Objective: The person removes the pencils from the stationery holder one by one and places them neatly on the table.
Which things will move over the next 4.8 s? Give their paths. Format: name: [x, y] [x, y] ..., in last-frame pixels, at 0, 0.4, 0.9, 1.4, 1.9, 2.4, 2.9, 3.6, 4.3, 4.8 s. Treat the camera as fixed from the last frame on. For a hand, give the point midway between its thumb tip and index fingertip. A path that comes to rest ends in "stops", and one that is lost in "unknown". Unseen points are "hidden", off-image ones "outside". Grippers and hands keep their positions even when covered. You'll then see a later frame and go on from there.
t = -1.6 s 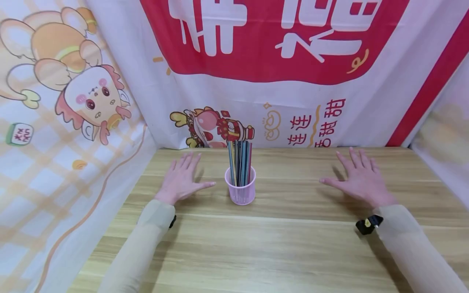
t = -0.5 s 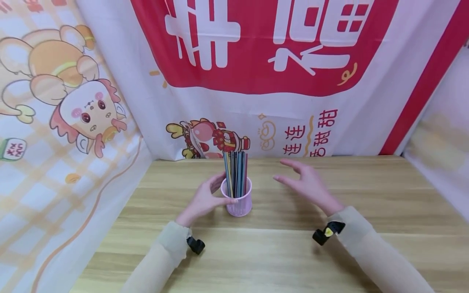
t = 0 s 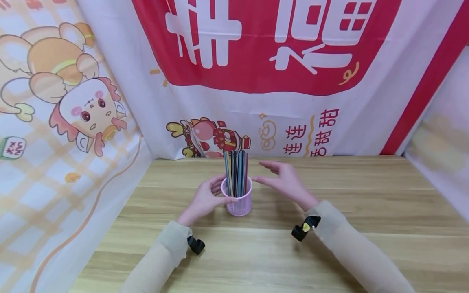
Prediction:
red pencil: [246, 173] [246, 173] [246, 173] [246, 173] [248, 170] [252, 165] [267, 153] [274, 166] [263, 196] [262, 201]
right hand: [252, 169] [244, 172] [242, 169] [243, 169] [244, 165] [250, 156] [267, 140] [274, 152] [260, 180] [257, 185]

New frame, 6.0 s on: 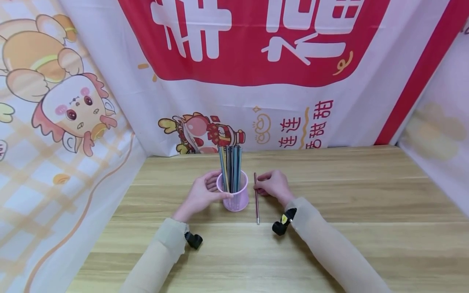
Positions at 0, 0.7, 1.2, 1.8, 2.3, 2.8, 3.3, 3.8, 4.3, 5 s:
teal pencil: hidden hidden hidden [239, 168] [239, 168] [240, 168] [242, 166] [245, 161] [255, 151] [273, 151]
right hand: [252, 183] [252, 165] [247, 154] [237, 164] [236, 164] [237, 163] [239, 160] [244, 153] [257, 139] [273, 138]

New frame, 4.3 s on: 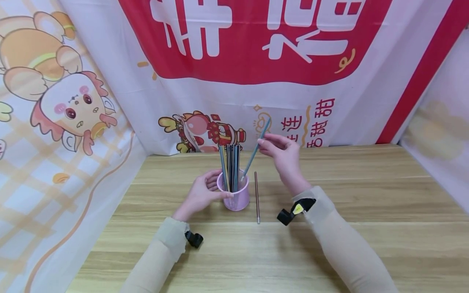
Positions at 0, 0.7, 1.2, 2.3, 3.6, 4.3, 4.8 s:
teal pencil: [256, 150] [274, 150] [273, 170] [265, 197] stops
right hand: [257, 138] [274, 137] [271, 154] [260, 181] [260, 181] [257, 161] [247, 155]

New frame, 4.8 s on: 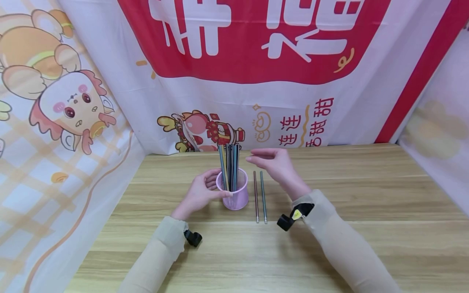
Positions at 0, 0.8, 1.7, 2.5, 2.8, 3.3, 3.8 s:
black pencil: hidden [237, 167] [238, 167] [242, 164] [245, 161] [252, 155] [264, 147]
right hand: [246, 154] [234, 161] [234, 161] [239, 157] [242, 153] [253, 143] [265, 134]

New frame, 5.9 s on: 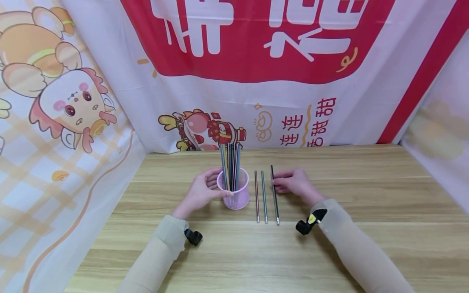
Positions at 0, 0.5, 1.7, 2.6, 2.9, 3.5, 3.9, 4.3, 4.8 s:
right hand: [269, 178] [267, 181] [267, 182] [267, 181] [268, 172] [256, 153] [242, 157] [235, 162] [235, 161]

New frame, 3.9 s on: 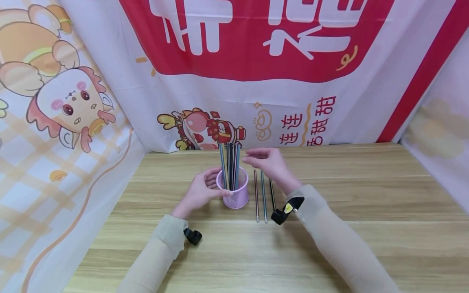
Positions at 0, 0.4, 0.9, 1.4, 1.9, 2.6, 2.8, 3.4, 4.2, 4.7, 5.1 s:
teal pencil: hidden [238, 166] [237, 166] [238, 166] [239, 165] [243, 162] [245, 160] [256, 150] [278, 152] [285, 166] [286, 179]
right hand: [242, 156] [234, 161] [234, 160] [235, 160] [237, 158] [242, 152] [245, 148] [259, 133] [280, 136] [285, 149] [284, 161]

